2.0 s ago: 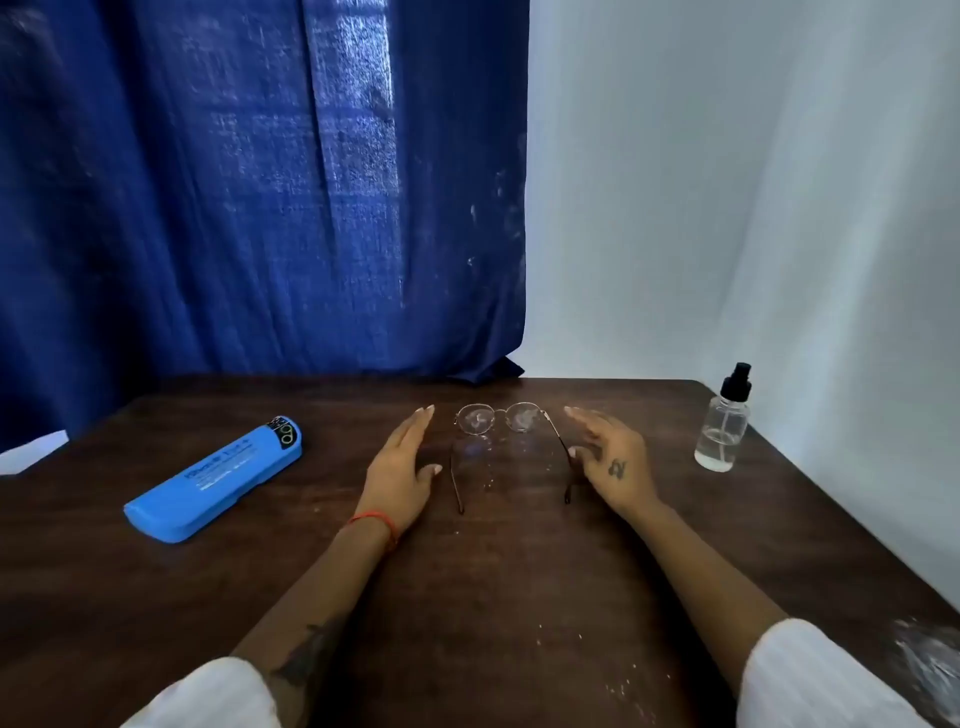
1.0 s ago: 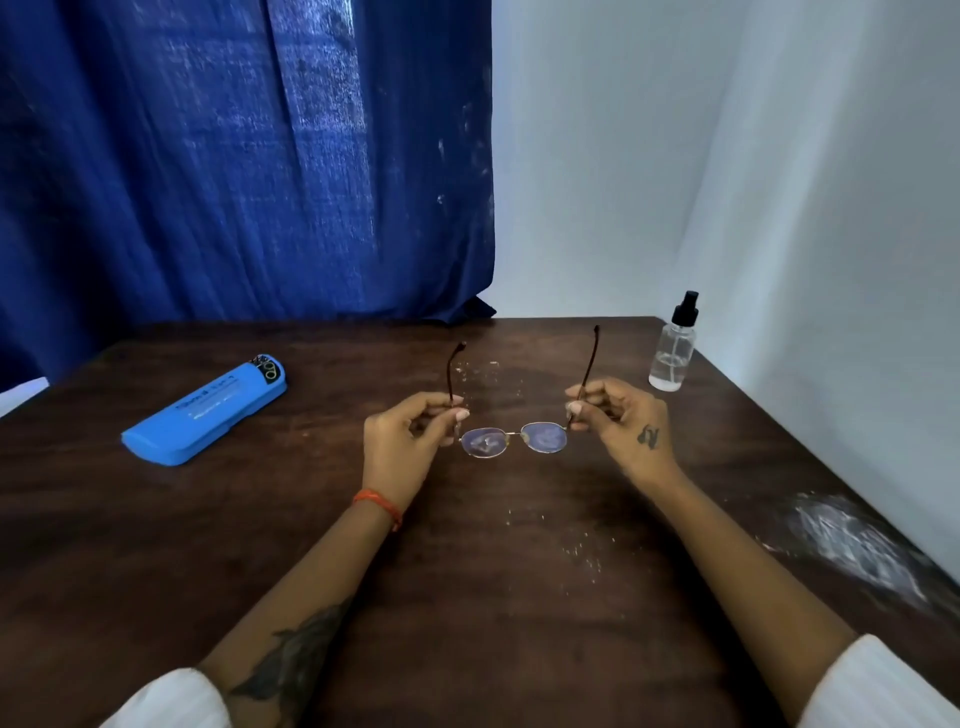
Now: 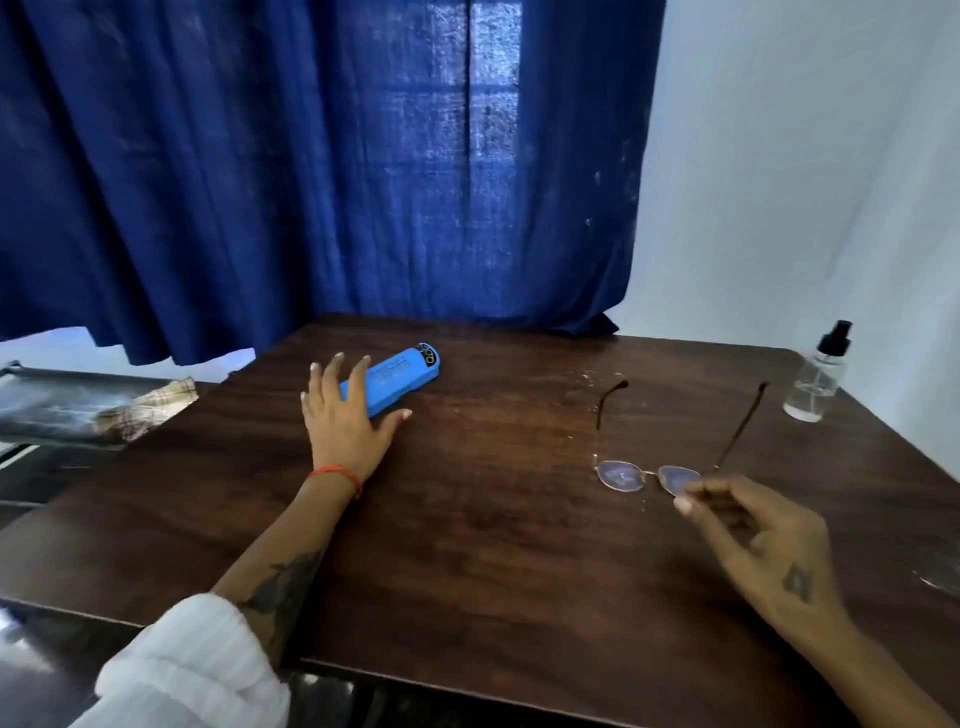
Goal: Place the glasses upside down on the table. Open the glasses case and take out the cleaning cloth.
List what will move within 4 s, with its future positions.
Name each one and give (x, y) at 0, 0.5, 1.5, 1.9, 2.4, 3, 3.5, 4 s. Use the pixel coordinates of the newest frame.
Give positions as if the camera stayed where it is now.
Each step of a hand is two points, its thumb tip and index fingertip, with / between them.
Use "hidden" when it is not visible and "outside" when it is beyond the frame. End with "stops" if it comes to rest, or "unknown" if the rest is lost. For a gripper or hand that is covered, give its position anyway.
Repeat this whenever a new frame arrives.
blue glasses case: (382, 383) (403, 390) (453, 469) (451, 468) (452, 461) (451, 462) (460, 460) (460, 460)
yellow cleaning cloth: hidden hidden hidden (442, 471) (442, 471) (467, 448) (576, 504) (584, 549)
left hand: (407, 414)/(364, 367) (402, 414)/(371, 374) (438, 508)/(432, 438) (438, 512)/(426, 425) (439, 510)/(405, 391) (440, 501)/(427, 419) (536, 480)/(534, 452) (591, 479)/(586, 489)
right hand: (677, 507)/(680, 493) (485, 517)/(484, 463) (461, 483)/(456, 451) (470, 454)/(451, 434) (463, 416)/(457, 410) (496, 433)/(484, 427) (593, 483)/(577, 478) (632, 458)/(606, 476)

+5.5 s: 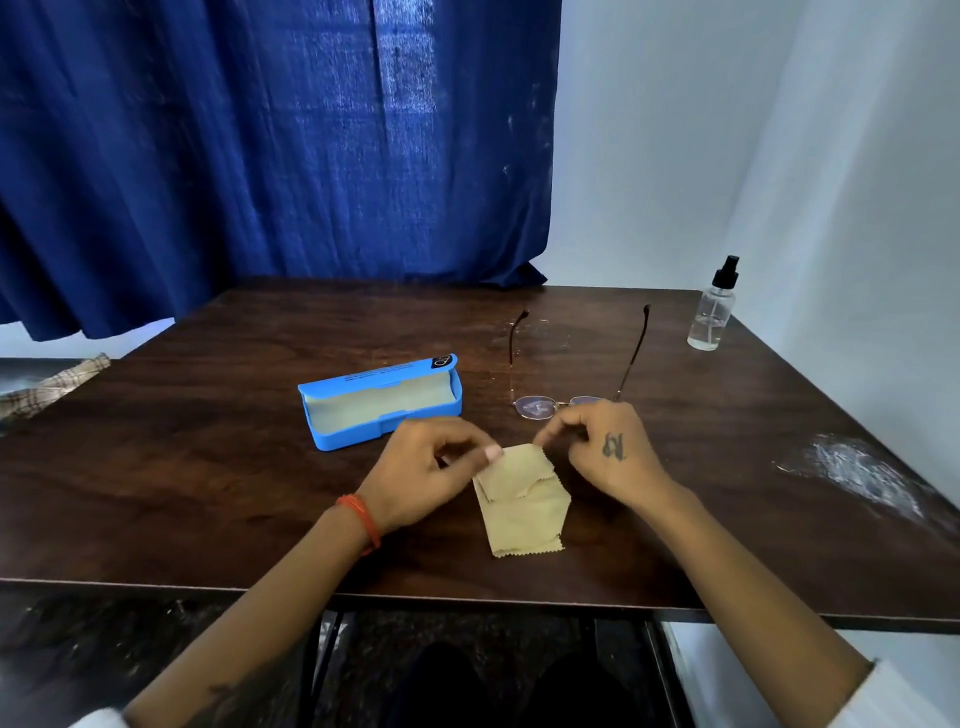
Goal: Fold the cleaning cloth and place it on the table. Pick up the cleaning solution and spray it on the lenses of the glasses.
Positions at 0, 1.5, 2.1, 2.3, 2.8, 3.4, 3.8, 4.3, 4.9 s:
metal-framed eyeglasses: (561, 404) (561, 404) (561, 404) (561, 404) (590, 388) (596, 378) (580, 350) (575, 319) (584, 318)
yellow cleaning cloth: (521, 500) (557, 447) (576, 459) stops
clear spray bottle with black nozzle: (713, 309) (713, 309) (713, 309) (713, 309) (713, 309) (716, 299) (667, 333) (624, 370) (611, 378)
left hand: (503, 452)/(504, 453) (513, 444)/(538, 438) (521, 401)/(501, 342) (517, 395)/(504, 337) (546, 368)/(549, 356) (552, 364)/(556, 354) (546, 350)/(545, 340) (541, 327)/(540, 315) (546, 327)/(543, 317)
right hand: (570, 438)/(532, 436) (587, 434)/(569, 429) (643, 426)/(615, 417) (691, 357)/(686, 323) (700, 295)/(750, 244) (709, 280)/(771, 235) (657, 297)/(710, 243) (599, 359)/(629, 281) (597, 374)/(603, 310)

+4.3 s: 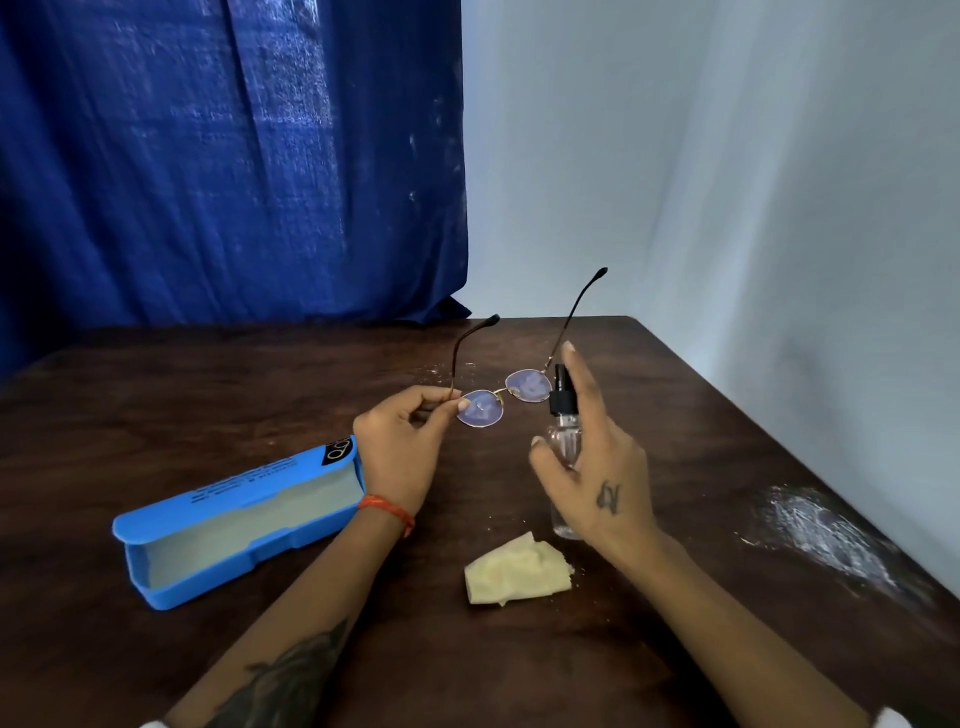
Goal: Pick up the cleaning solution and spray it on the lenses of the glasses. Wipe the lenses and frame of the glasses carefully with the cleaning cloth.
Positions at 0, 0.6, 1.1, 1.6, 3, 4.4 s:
metal-framed eyeglasses: (502, 393) (513, 392) (512, 390) (512, 391) (494, 417) (517, 403)
yellow cleaning cloth: (519, 572) (519, 572) (519, 572) (519, 572) (500, 388) (489, 414)
clear spray bottle with black nozzle: (566, 447) (552, 455) (598, 442) (627, 404) (627, 420) (627, 420)
right hand: (535, 437)/(564, 344) (534, 452)/(536, 376) (578, 429)/(590, 358) (581, 393)/(654, 334) (506, 400)/(503, 376) (485, 429)/(495, 398)

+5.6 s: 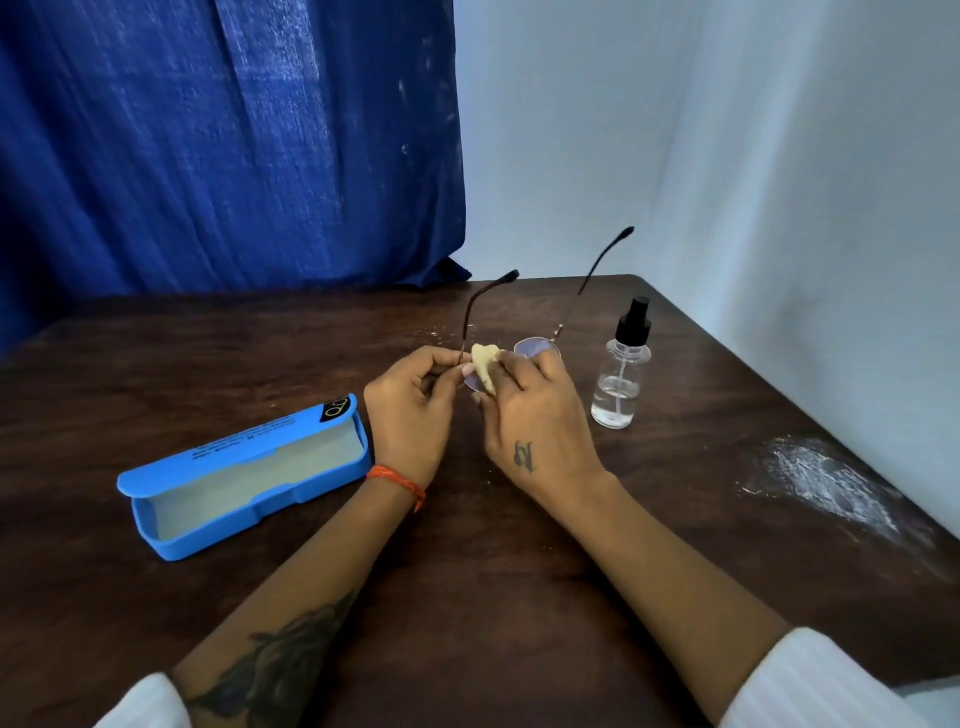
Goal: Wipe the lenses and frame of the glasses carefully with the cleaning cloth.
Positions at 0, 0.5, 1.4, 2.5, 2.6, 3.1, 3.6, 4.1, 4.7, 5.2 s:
metal-framed eyeglasses: (510, 357) (519, 371) (515, 359) (486, 367) (487, 367) (482, 371) (473, 369) stops
yellow cleaning cloth: (485, 365) (486, 385) (489, 365) (538, 352) (540, 353) (535, 359) (509, 361) stops
left hand: (465, 363)/(471, 348) (462, 362)/(466, 348) (468, 366)/(476, 354) (428, 341)/(426, 329) (429, 342)/(424, 327) (494, 384)/(471, 347) (484, 373)/(476, 356) (473, 371)/(466, 362) stops
right hand: (491, 392)/(499, 374) (497, 406)/(485, 391) (496, 405)/(500, 384) (541, 369)/(534, 345) (541, 367)/(538, 345) (533, 372)/(538, 342) (531, 373)/(512, 350) (514, 390)/(514, 377) (524, 396)/(500, 361) (526, 399)/(505, 370)

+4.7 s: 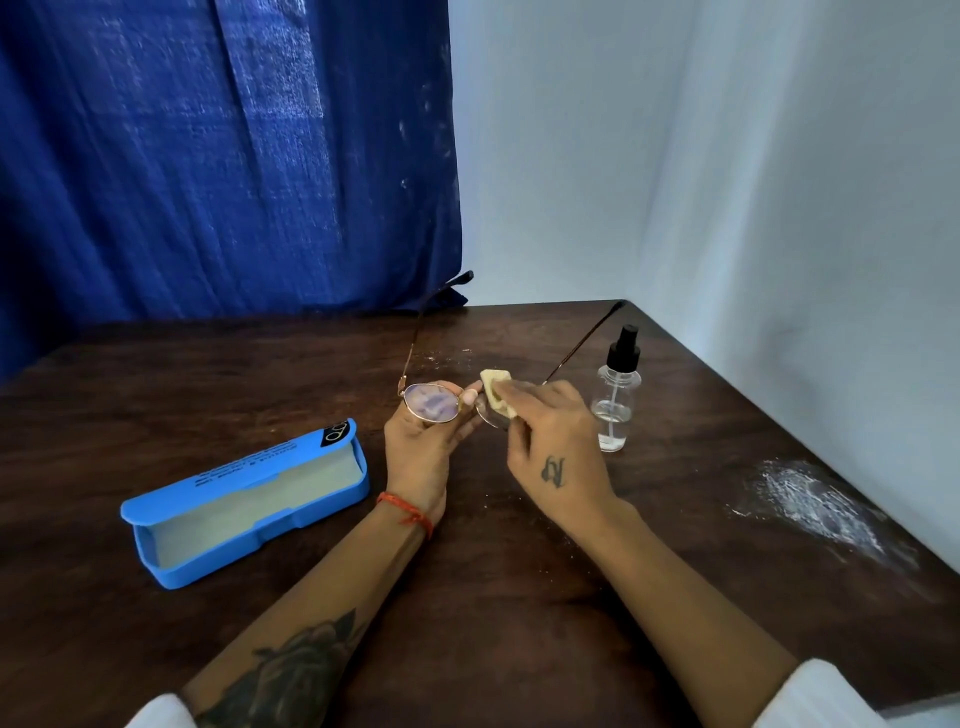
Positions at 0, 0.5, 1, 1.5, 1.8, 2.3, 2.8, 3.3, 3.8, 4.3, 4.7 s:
metal-framed eyeglasses: (470, 396) (465, 395) (464, 396) (460, 397) (459, 396) (458, 395) (447, 391) (444, 392) (465, 383) stops
yellow cleaning cloth: (498, 392) (503, 391) (503, 400) (497, 416) (484, 401) (491, 397) (494, 411) (488, 419) (525, 402) (493, 385) (509, 389)
left hand: (472, 396)/(466, 389) (470, 393)/(462, 384) (471, 396)/(464, 383) (466, 395)/(462, 384) (467, 394)/(463, 383) (466, 392)/(458, 380) (454, 385)/(455, 376) (453, 383)/(453, 380) (467, 389)/(465, 389) stops
right hand: (520, 418)/(496, 384) (522, 422)/(501, 393) (524, 424)/(506, 405) (518, 434)/(494, 420) (508, 434)/(478, 401) (514, 434)/(488, 400) (518, 432)/(494, 413) (491, 426)/(483, 404) (515, 396)/(509, 388) (483, 419)/(485, 383) (533, 405)/(513, 384)

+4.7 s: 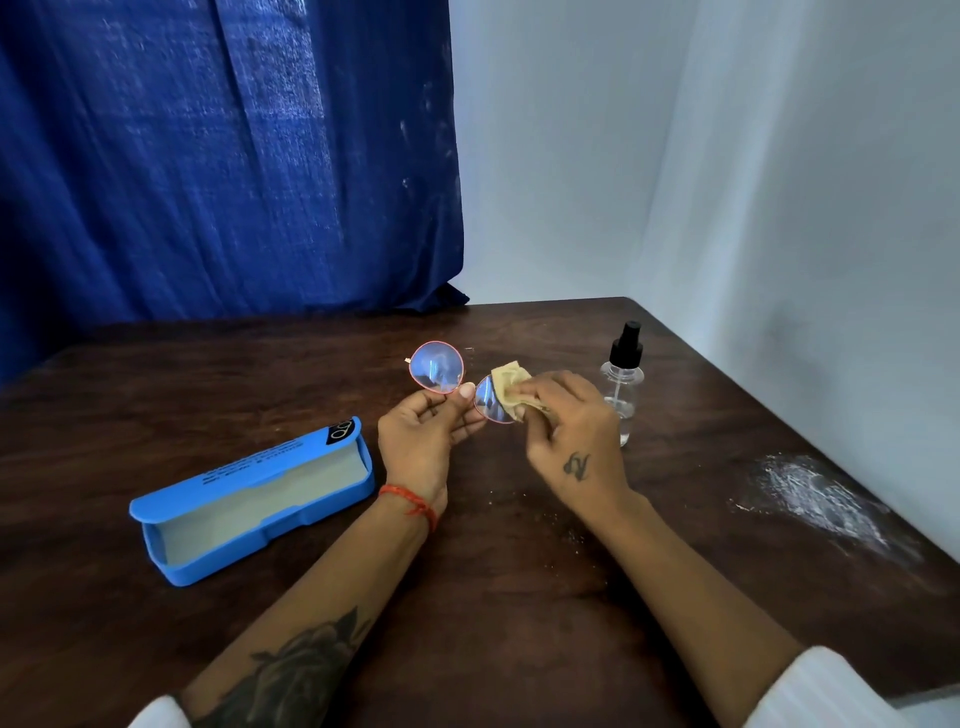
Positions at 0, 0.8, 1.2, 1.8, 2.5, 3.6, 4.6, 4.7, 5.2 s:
yellow cleaning cloth: (513, 387) (495, 376) (506, 397) (509, 411) (503, 421) (512, 381) (491, 410) (500, 412) (458, 339)
right hand: (537, 403)/(517, 382) (517, 389)/(500, 367) (541, 404)/(514, 398) (540, 422)/(515, 423) (527, 430)/(508, 428) (520, 395)/(511, 368) (520, 422)/(492, 419) (531, 420)/(506, 420) (484, 361)/(455, 334)

